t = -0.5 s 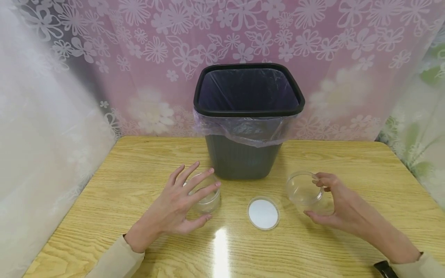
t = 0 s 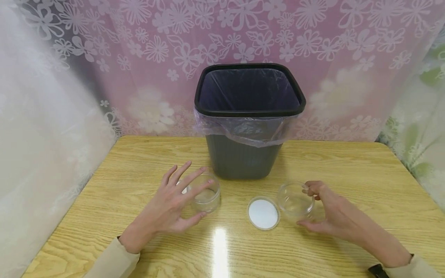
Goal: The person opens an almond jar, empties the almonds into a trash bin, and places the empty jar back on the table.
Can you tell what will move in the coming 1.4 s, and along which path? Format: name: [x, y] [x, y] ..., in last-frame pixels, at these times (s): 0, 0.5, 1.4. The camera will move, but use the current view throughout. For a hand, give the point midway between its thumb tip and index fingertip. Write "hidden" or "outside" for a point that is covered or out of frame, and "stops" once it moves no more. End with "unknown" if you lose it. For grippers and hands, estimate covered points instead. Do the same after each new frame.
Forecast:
clear plastic jar: [296, 202] [288, 204] [281, 205]
round white jar lid: [264, 214] [259, 213] [248, 215]
left hand: [214, 197] [198, 190] [181, 186]
right hand: [307, 209] [298, 205] [285, 204]

